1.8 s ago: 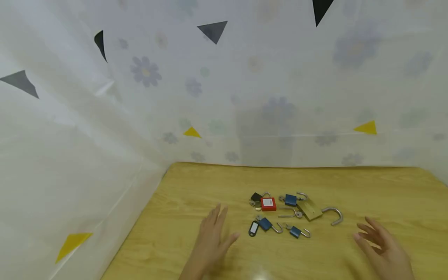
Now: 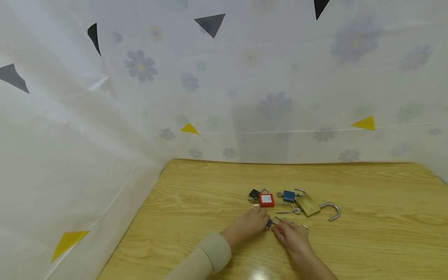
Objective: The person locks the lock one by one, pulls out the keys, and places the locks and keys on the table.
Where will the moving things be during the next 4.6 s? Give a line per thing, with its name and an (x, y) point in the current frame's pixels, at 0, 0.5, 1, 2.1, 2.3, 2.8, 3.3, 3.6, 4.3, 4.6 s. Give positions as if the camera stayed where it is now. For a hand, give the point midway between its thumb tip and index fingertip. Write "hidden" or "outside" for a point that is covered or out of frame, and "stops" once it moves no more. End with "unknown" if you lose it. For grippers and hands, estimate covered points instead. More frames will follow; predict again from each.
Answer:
blue padlock: (269, 223) (268, 223) (274, 230) (281, 240) (282, 240) (283, 243) (281, 246) (281, 248) (280, 248) (280, 244)
left hand: (268, 222) (267, 223) (277, 231) (288, 237) (287, 237) (289, 239) (288, 241) (287, 243) (286, 244) (285, 239)
right hand: (283, 223) (285, 222) (285, 216) (282, 217) (281, 218) (281, 224) (280, 229) (280, 233) (277, 236) (276, 229)

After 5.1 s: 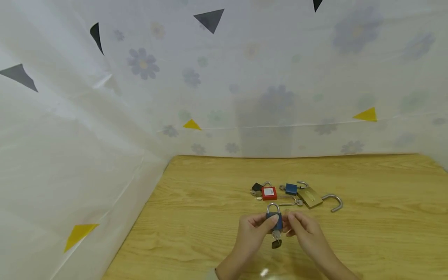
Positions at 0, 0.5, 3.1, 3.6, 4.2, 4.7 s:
blue padlock: (274, 221) (274, 216) (238, 204) (243, 211) (247, 237) (248, 247)
keys with black tag: (277, 240) (277, 240) hidden hidden (246, 273) (246, 273)
left hand: (281, 216) (281, 211) (245, 201) (249, 207) (250, 232) (249, 243)
right hand: (285, 216) (280, 231) unknown

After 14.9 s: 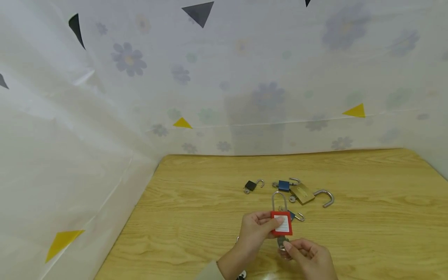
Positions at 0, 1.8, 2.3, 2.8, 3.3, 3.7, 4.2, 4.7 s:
red padlock: (281, 223) (266, 211) (269, 213) (270, 218) (273, 231) (274, 239) (270, 245) (269, 246)
silver keys on ring: (282, 243) hidden hidden (270, 274) stops
left hand: (283, 216) (268, 204) (271, 207) (273, 212) (277, 227) (278, 235) (272, 246) (270, 248)

